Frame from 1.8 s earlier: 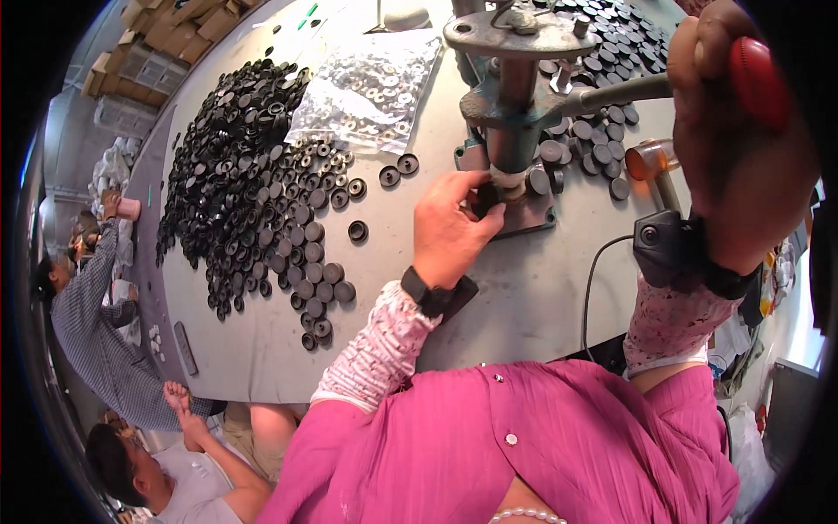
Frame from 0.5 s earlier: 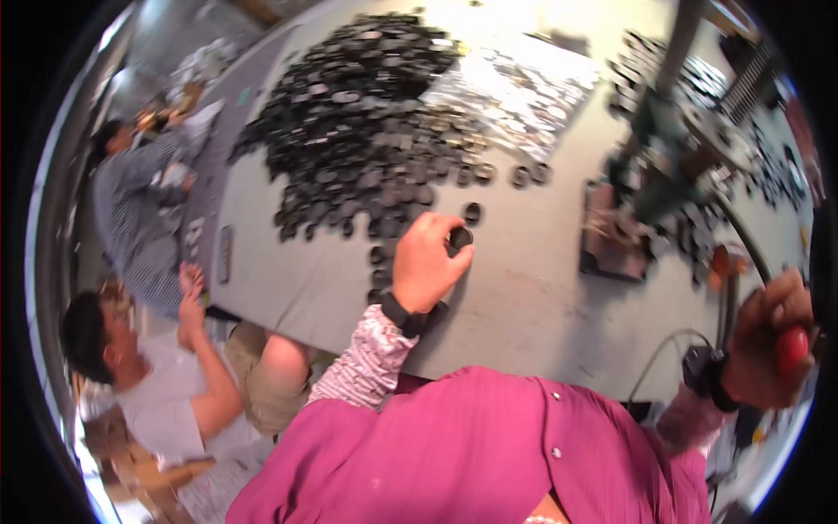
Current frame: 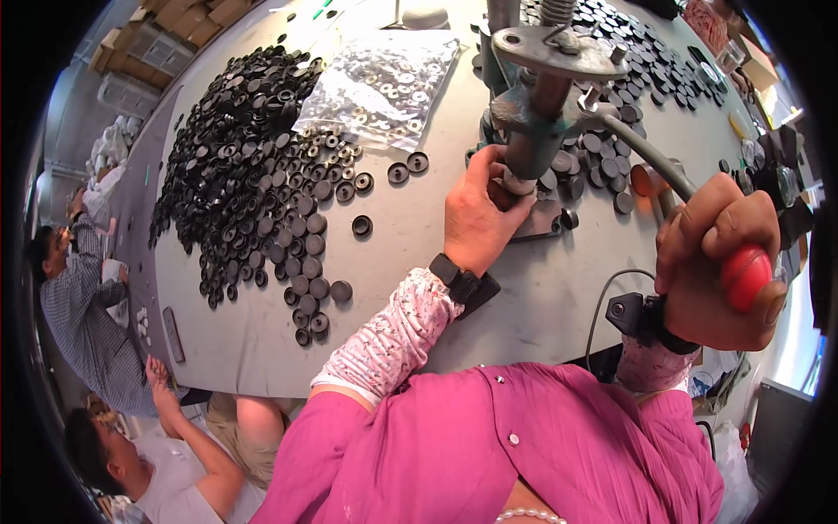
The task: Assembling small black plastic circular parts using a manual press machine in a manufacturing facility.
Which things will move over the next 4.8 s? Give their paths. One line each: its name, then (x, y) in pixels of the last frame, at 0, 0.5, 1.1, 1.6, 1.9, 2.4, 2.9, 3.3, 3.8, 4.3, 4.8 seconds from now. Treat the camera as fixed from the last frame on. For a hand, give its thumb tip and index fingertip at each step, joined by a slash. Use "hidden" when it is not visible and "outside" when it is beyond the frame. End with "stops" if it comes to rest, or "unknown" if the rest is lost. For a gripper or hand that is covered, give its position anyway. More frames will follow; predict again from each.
metal press lever with red knob: (665, 168) (618, 205) (661, 165) (692, 179) (622, 213) (637, 193) (616, 168) (648, 184) (663, 179) (676, 190) (648, 169)
black round plastic cap: (340, 291) (395, 262) (471, 224) (501, 196) hidden hidden hidden hidden hidden hidden hidden
black round plastic cap: (318, 288) (318, 288) (318, 288) (318, 288) (318, 288) (310, 303) (450, 227) (503, 200) (506, 205) (500, 196) (497, 187)
left hand: (529, 198)/(506, 154) (393, 254)/(374, 229) (471, 237)/(465, 212) (522, 205)/(509, 178) (410, 261)/(395, 234) (335, 300)/(321, 282) (465, 238)/(453, 199) (516, 211)/(493, 162) (511, 214)/(499, 193) (516, 205)/(503, 180) (518, 198)/(504, 164)
right hand: (800, 324)/(720, 239) (648, 347)/(627, 302) (811, 232)/(730, 203) (802, 278)/(724, 226) (651, 349)/(628, 306) (767, 290)/(715, 242) (784, 313)/(710, 237) (748, 370)/(687, 283) (736, 362)/(681, 278) (742, 347)/(679, 276) (736, 357)/(686, 285)

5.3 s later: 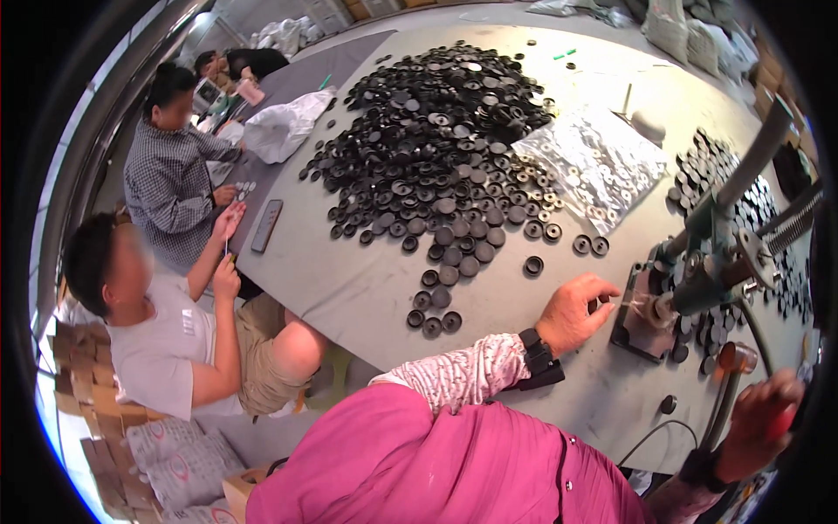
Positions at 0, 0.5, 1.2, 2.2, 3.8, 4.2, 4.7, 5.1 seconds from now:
metal press lever with red knob: (762, 347) (785, 244) (785, 244) (785, 244) hidden hidden hidden hidden
black round plastic cap: (668, 405) (668, 405) hidden (697, 308) hidden hidden hidden hidden
left hand: (608, 306)/(613, 292) (617, 308)/(618, 302) (608, 293)/(613, 269) (669, 244)/(680, 239) (345, 140)/(336, 139) (433, 108)/(438, 103) (369, 98)/(367, 101) (428, 85)/(430, 81)

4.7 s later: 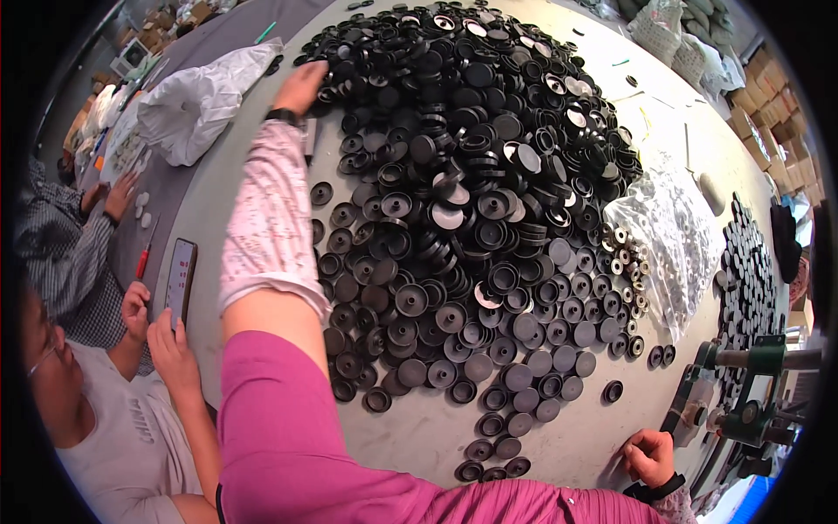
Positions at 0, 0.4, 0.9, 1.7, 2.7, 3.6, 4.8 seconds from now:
black round plastic cap: hidden hidden hidden hidden hidden (620, 435) (697, 420)
left hand: (320, 62)/(312, 66) (441, 55)/(436, 49) (317, 158)/(306, 141) (428, 278)/(402, 239) (298, 232)/(270, 233) (452, 475)/(419, 449) (651, 399)/(647, 390)
right hand: (629, 448)/(628, 456) (621, 442)/(620, 448) (618, 437)/(618, 443) (615, 437)/(615, 440) (620, 435)/(618, 436) (623, 437)/(623, 430) (691, 426)/(703, 411)

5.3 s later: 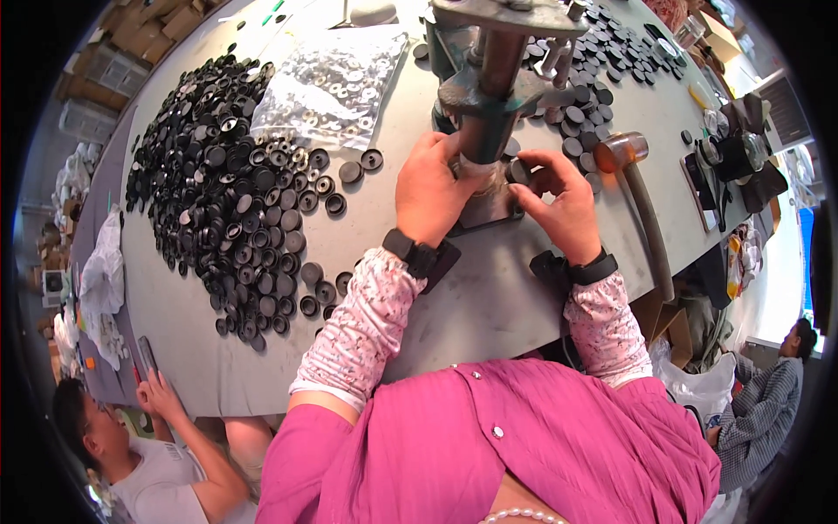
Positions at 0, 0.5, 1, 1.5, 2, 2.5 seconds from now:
metal press lever with red knob: hidden hidden (633, 61) (618, 153) (605, 6) (615, 137)
black round plastic cap: (406, 200) (458, 182) (447, 178) (429, 165) (461, 180) hidden
left hand: (480, 173)/(469, 150) (483, 191)/(473, 154) (469, 184)/(458, 146) (431, 171)/(437, 155) (483, 189)/(470, 160) (455, 193)/(438, 167)
right hand: (516, 189)/(521, 160) (583, 127)/(580, 108) (716, 20)/(702, 3) (672, 229)/(691, 214) unknown

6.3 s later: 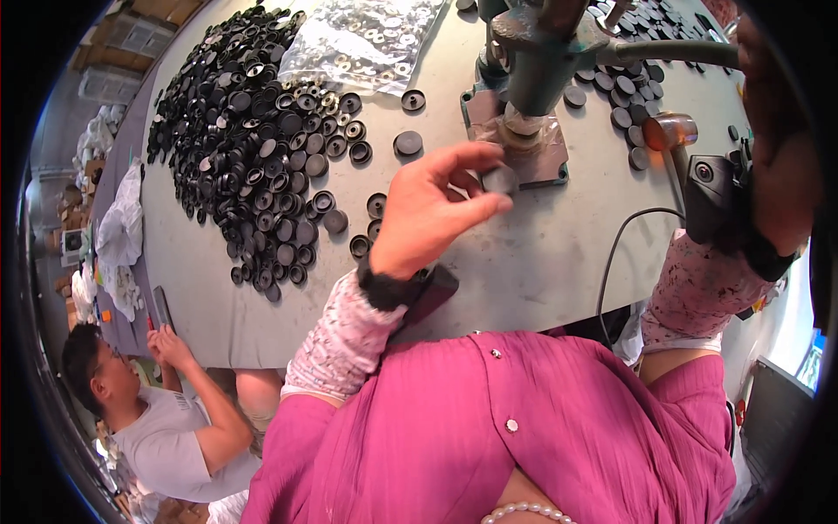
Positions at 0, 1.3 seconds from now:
left hand: (508, 206)/(501, 153) (331, 172)/(313, 156)

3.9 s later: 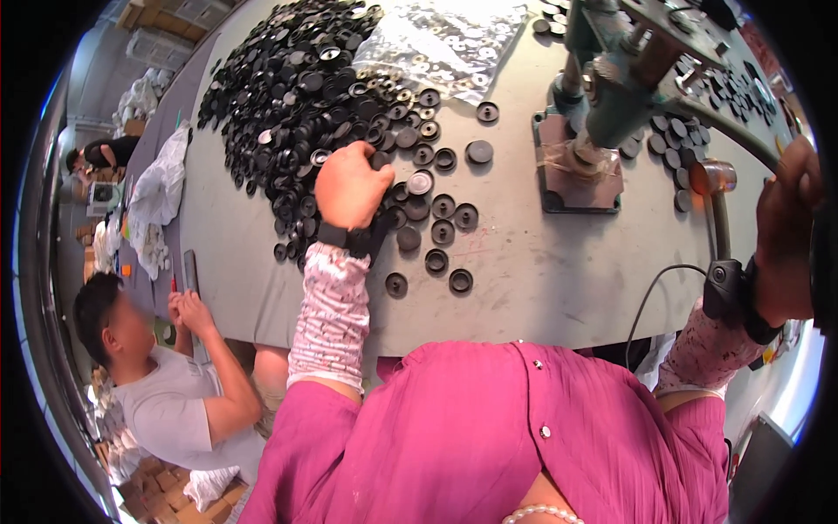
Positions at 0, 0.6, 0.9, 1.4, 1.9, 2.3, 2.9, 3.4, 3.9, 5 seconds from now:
metal press lever with red knob: (746, 141) (753, 145) (734, 185) (730, 178) (742, 159) (757, 145) (767, 160) (768, 172) (704, 202) (734, 173)
black round plastic cap: (380, 160) (568, 154) hidden hidden hidden hidden hidden hidden hidden hidden
black round plastic cap: hidden hidden hidden hidden hidden (409, 180) (485, 177) (564, 162) hidden hidden
left hand: (387, 166)/(371, 155) (591, 167)/(579, 141) (551, 182)/(540, 150) (431, 211)/(415, 188) (457, 176)/(454, 171) (429, 183)/(422, 176) (498, 190)/(488, 163) (587, 176)/(576, 150) (429, 155)/(418, 141) (580, 183)/(574, 154)

